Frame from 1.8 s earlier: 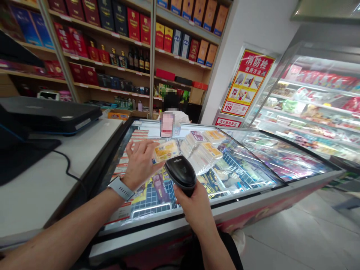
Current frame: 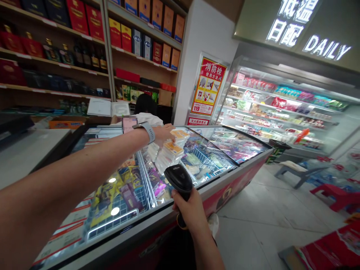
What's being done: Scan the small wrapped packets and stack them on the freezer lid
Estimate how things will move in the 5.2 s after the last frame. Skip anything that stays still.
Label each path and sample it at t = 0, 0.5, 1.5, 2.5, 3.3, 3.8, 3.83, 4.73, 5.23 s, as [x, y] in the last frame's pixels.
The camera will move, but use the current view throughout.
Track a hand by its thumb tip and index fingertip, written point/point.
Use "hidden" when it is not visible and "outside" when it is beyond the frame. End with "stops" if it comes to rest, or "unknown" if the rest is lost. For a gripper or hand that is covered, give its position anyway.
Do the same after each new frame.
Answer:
black barcode scanner: [179, 179] [179, 179] [138, 181] [139, 179] [198, 156] [205, 163] [205, 163] [190, 158] [183, 159]
yellow-label wrapped packet: [174, 148] [172, 146] [125, 161] [122, 161] [91, 159] stops
left hand: [161, 150]/[175, 143] [162, 152]/[171, 141] [115, 172]/[116, 160] [117, 172]/[114, 159] [103, 160]/[85, 154] [180, 179]/[184, 176] [179, 177]/[182, 175] [140, 186]/[154, 179] [155, 161]/[148, 147]
right hand: [172, 190]/[175, 192] [171, 190]/[173, 194] [131, 198]/[135, 196] [130, 195]/[137, 192] [191, 162]/[191, 166] [199, 169]/[197, 172] [198, 170]/[197, 174] [185, 164]/[184, 163] [178, 166]/[178, 168]

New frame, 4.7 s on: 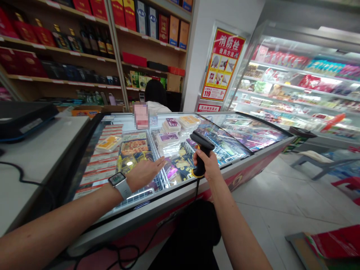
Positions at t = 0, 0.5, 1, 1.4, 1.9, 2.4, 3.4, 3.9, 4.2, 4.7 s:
black barcode scanner: [202, 144] [194, 144] [189, 146] [161, 151] [159, 151] [159, 151] [179, 149] [184, 148] [187, 149] [190, 150]
purple-label wrapped packet: [168, 138] [168, 138] [143, 136] [133, 138] [130, 138] [131, 137] [107, 140] [105, 140] [105, 140] [100, 138]
left hand: [153, 169]/[166, 164] [167, 146]/[159, 132] [142, 145]/[136, 131] [130, 147]/[124, 132] [130, 146]/[123, 131] [130, 147]/[123, 131] [117, 148]/[102, 145] [116, 146]/[95, 143] [116, 148]/[94, 140] [149, 146]/[141, 134]
right hand: [197, 149]/[195, 149] [189, 152]/[189, 153] [181, 155]/[183, 156] [158, 162]/[161, 159] [158, 163]/[160, 161] [158, 162]/[160, 162] [172, 157]/[175, 159] [176, 158]/[179, 160] [179, 157]/[182, 159] [184, 158]/[185, 160]

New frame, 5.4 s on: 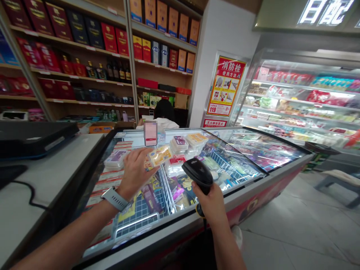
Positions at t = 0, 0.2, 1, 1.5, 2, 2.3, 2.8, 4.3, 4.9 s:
black barcode scanner: [198, 173] [190, 175] [178, 175] [179, 175] [193, 170] [202, 170] [204, 170] [201, 159] [205, 137]
yellow-label wrapped packet: [159, 156] [152, 157] [148, 157] [148, 157] [129, 149] [117, 153] [116, 156] stops
red-label wrapped packet: [177, 160] [177, 160] [177, 160] [177, 160] [177, 160] [177, 160] [177, 160] [146, 156] [140, 148]
left hand: [157, 165]/[153, 152] [150, 165]/[146, 152] [144, 165]/[144, 151] [145, 166]/[144, 151] [134, 157]/[123, 146] [124, 157]/[109, 154] [126, 158]/[105, 153] [146, 164]/[141, 151] [142, 156]/[134, 142]
right hand: [192, 184]/[194, 182] [186, 185]/[188, 182] [176, 186]/[177, 182] [175, 187]/[177, 183] [186, 177]/[186, 177] [197, 174]/[196, 175] [203, 175]/[199, 175] [198, 171]/[201, 170] [205, 147]/[207, 138]

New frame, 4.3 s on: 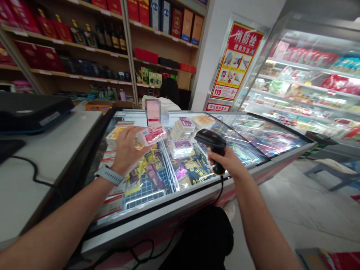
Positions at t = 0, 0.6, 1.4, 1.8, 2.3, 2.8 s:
black barcode scanner: [211, 141] [215, 118] [242, 115] [191, 155] [186, 157] [181, 156]
red-label wrapped packet: [152, 135] [145, 125] [147, 113] [160, 134] [155, 138] [154, 138]
left hand: [152, 143]/[145, 129] [147, 134]/[138, 119] [149, 127]/[133, 107] [157, 144]/[149, 127] [150, 147]/[146, 132] [151, 148]/[145, 134]
right hand: [208, 153]/[210, 152] [215, 129]/[217, 119] [236, 126]/[240, 120] [198, 163]/[195, 153] [192, 170]/[189, 161] [185, 169]/[183, 162]

